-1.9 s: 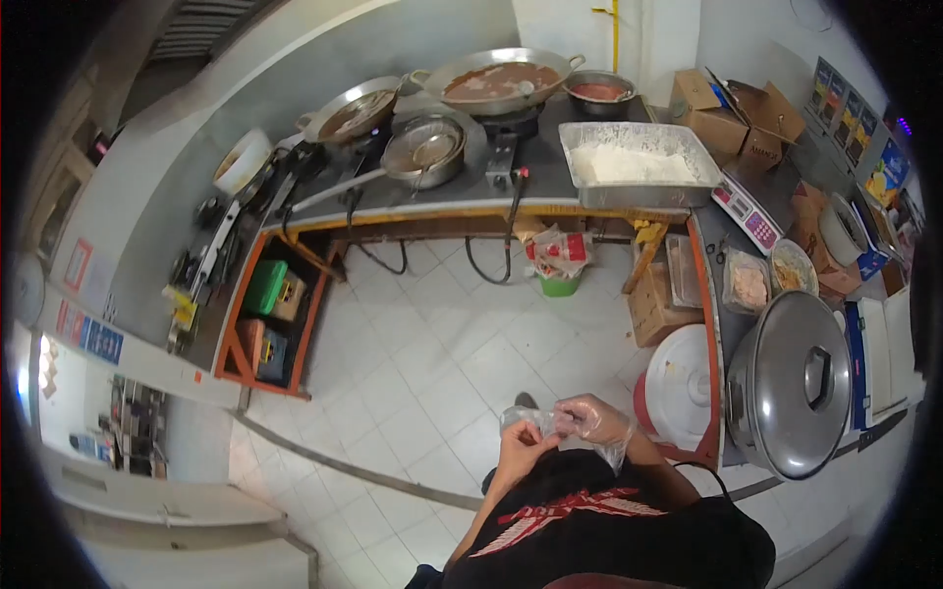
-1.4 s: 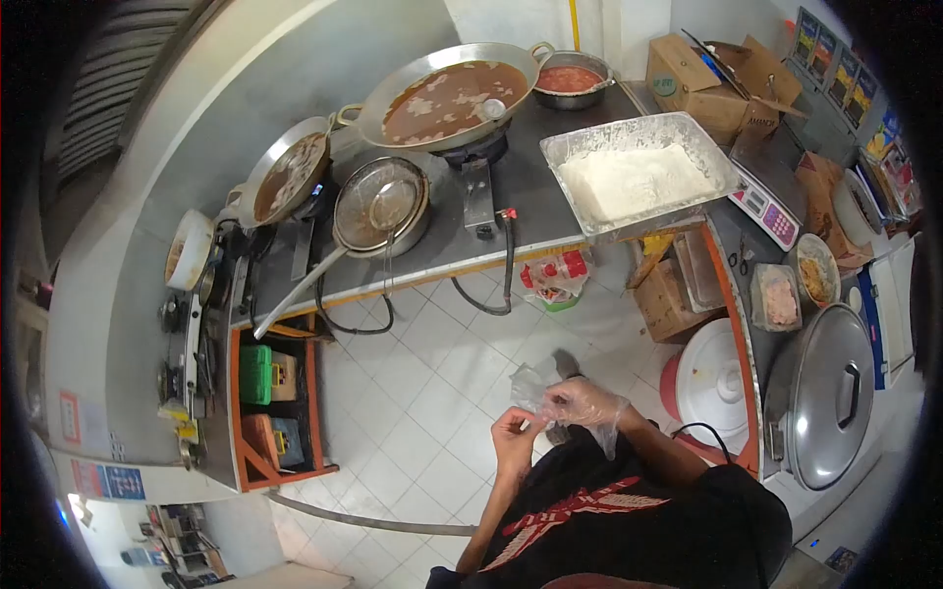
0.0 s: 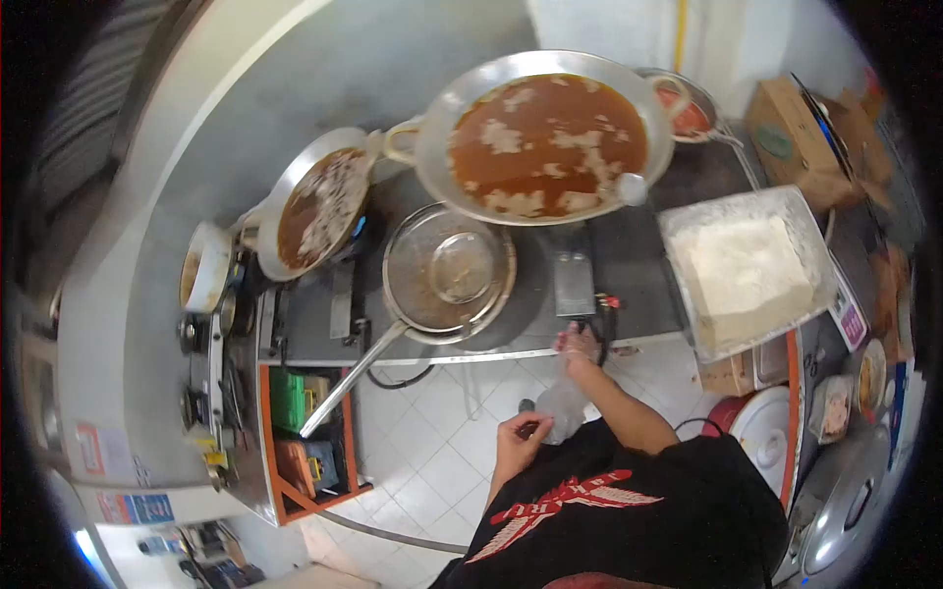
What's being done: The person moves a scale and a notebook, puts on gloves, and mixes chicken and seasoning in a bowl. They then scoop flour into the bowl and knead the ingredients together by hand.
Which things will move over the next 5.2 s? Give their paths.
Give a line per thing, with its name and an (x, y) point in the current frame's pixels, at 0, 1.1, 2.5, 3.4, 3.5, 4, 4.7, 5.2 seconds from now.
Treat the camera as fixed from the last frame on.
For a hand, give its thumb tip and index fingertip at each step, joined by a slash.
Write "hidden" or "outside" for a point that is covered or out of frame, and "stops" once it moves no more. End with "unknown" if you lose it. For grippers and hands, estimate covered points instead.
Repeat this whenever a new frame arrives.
small metal mesh skimmer: (461, 269) (461, 269) (461, 269) (461, 266) (434, 271) (601, 61) (504, 159) (446, 135)
left hand: (550, 422)/(550, 420) (503, 405)/(501, 395) (572, 304)/(562, 295) (426, 412)/(437, 422) (421, 430)/(433, 441) (419, 414)/(433, 418) stops
right hand: (573, 319)/(574, 324) (492, 393)/(487, 388) (603, 409)/(598, 404) (485, 359)/(493, 349) (474, 366)/(482, 356) (606, 151)/(617, 151) (509, 181)/(516, 184) (480, 182)/(487, 169)

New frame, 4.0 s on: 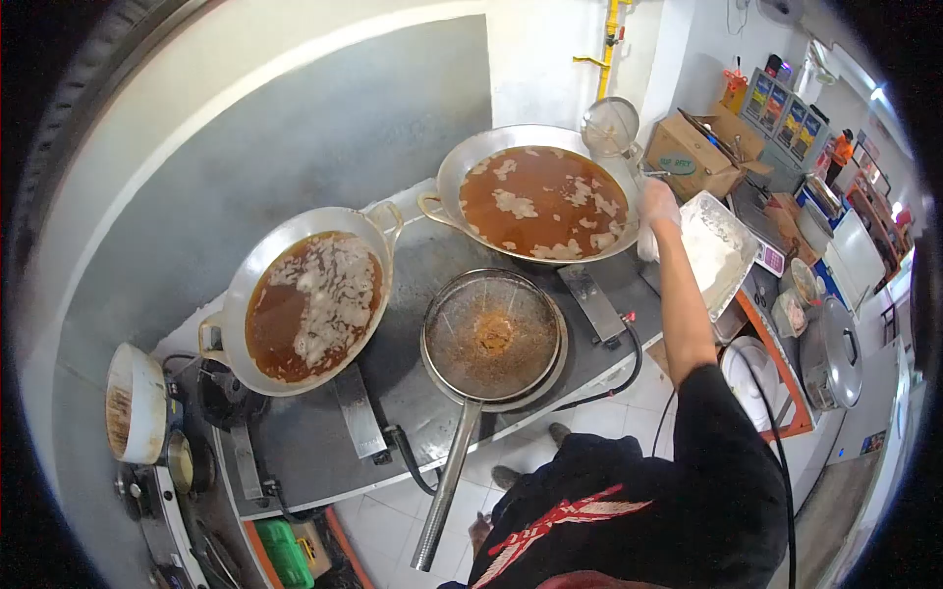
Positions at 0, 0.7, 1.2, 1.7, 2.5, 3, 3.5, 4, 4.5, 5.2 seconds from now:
small metal mesh skimmer: (611, 130) (531, 218) (482, 199) (508, 320) (414, 227) (361, 310) (295, 298) (260, 284) (387, 268) (506, 332)
left hand: (477, 507)/(490, 505) (479, 510)/(493, 510) (475, 507)/(491, 506) (477, 514)/(490, 513) (468, 557)/(487, 541) (493, 557)/(510, 541) (478, 561)/(494, 545) (474, 563)/(490, 548) (469, 542)/(490, 535) (490, 518)/(503, 520)
right hand: (644, 190)/(644, 191) (574, 226)/(574, 230) (573, 225)/(561, 217) (627, 339)/(605, 320) (521, 214)/(509, 200) (317, 263)/(322, 240) (308, 291)/(313, 287) (294, 293)/(300, 281) (513, 315)/(513, 302) (601, 386)/(598, 379)

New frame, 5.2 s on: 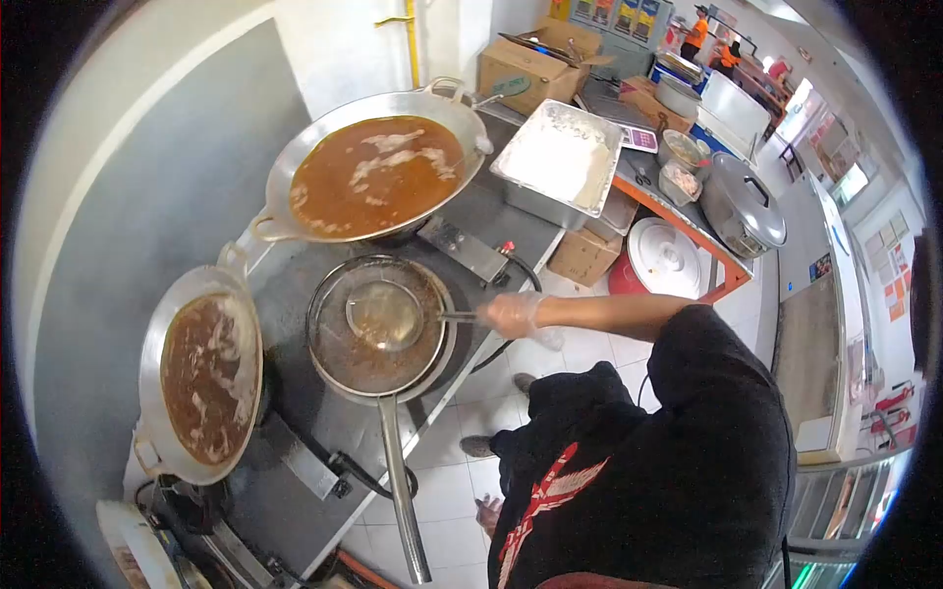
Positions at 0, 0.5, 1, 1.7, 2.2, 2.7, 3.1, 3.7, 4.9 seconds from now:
left hand: (475, 496)/(489, 493) (526, 394)/(536, 399) (683, 196)/(678, 204) (664, 159)/(660, 169) (667, 146)/(664, 155) (679, 133)/(674, 142) (681, 134)/(675, 143) (670, 133)/(664, 142) (668, 142)/(663, 152)
right hand: (499, 326)/(494, 320) (621, 252)/(616, 249) (691, 227)/(688, 231) (678, 162)/(679, 158) (681, 147)/(682, 147) (672, 145)/(673, 150) (672, 158)/(672, 156) (676, 164)/(682, 156) (685, 165)/(685, 165)

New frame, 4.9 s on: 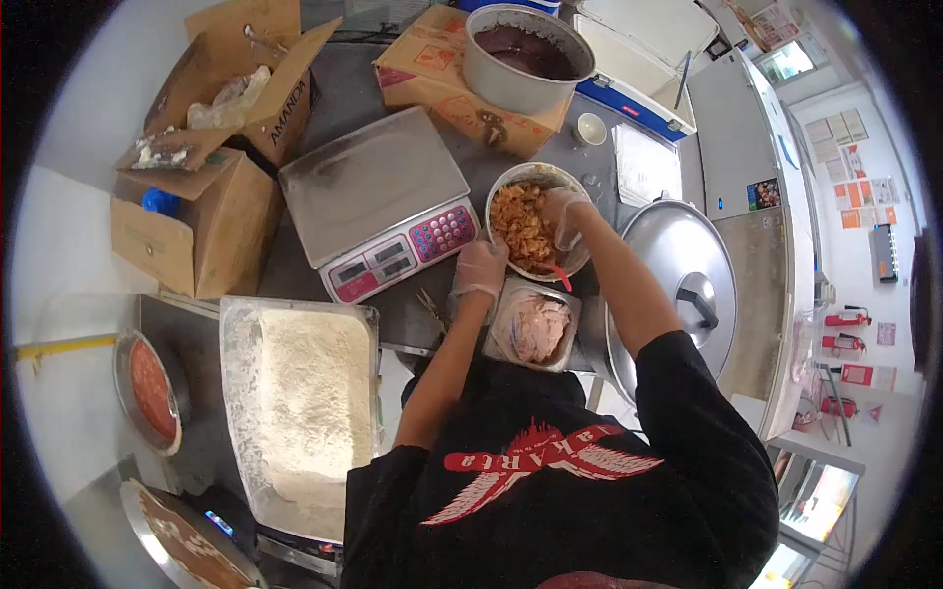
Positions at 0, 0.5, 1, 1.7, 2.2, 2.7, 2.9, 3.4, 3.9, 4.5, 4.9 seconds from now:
red plastic spoon: (560, 275) (560, 275) (560, 275) (560, 275) (560, 275) (560, 275) (560, 275) (544, 254) (556, 209) (554, 193) (547, 206)
left hand: (501, 237)/(492, 255) (499, 240)/(489, 249) (502, 240)/(494, 249) (502, 240)/(493, 248) (500, 239)/(491, 249) (500, 238)/(493, 250) (499, 240)/(487, 245) (493, 219)/(482, 227) (498, 237)/(490, 245) (496, 235)/(488, 245) (496, 225)/(479, 229)
right hand: (550, 219)/(551, 213) (532, 213)/(538, 190) (504, 224)/(513, 209) (512, 222)/(508, 201) (529, 239)/(510, 223) (530, 224)/(514, 204) (538, 223)/(546, 208) (548, 249)/(550, 247) (578, 215)/(584, 205) (566, 192)/(580, 193) (559, 207)/(570, 198)

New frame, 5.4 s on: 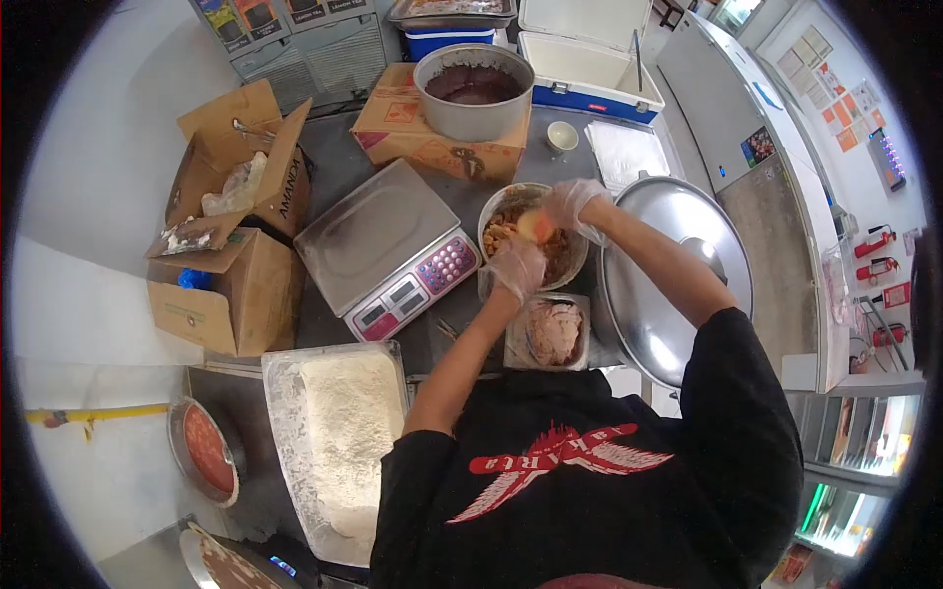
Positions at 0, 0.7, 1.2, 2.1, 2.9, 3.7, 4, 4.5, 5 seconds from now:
round mixing bowl of chicken: (532, 237) (530, 236) (505, 202) (411, 583) (373, 581) stops
red plastic spoon: (538, 225) (549, 220) (519, 157) (377, 575) (326, 433) (307, 564) outside outside (329, 434)
left hand: (537, 259)/(528, 256) (498, 263)/(494, 273) (469, 245)/(478, 257) outside outside outside outside stops
right hand: (555, 210)/(559, 207) (558, 212)/(562, 203) (527, 154)/(535, 141) (374, 564)/(371, 548) (330, 420)/(335, 413) (304, 547)/(301, 539) (339, 582)/outside (348, 584)/outside (323, 429)/(324, 416)

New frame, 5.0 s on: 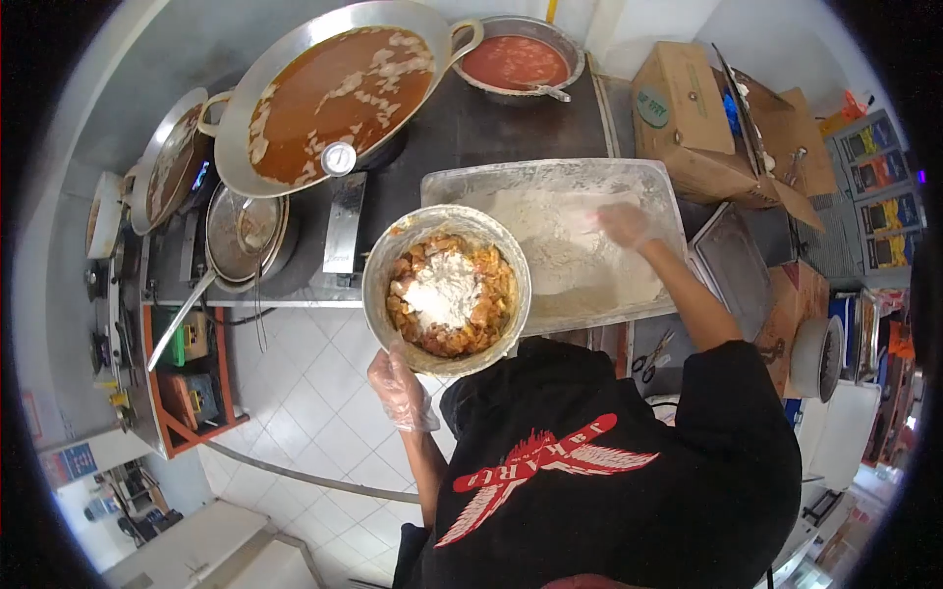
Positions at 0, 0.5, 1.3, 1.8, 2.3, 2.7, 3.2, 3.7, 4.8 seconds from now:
red plastic spoon: (586, 224) (548, 227) (427, 258) (462, 308) (578, 203) (561, 255) (579, 228) (455, 291) (584, 209)
right hand: (593, 219)/(597, 217) (560, 231)/(567, 234) (467, 252)/(464, 244) (514, 277)/(480, 276) (607, 207)/(602, 201) (571, 263)/(572, 261) (600, 224)/(602, 218) (511, 282)/(485, 271) (609, 207)/(615, 207)

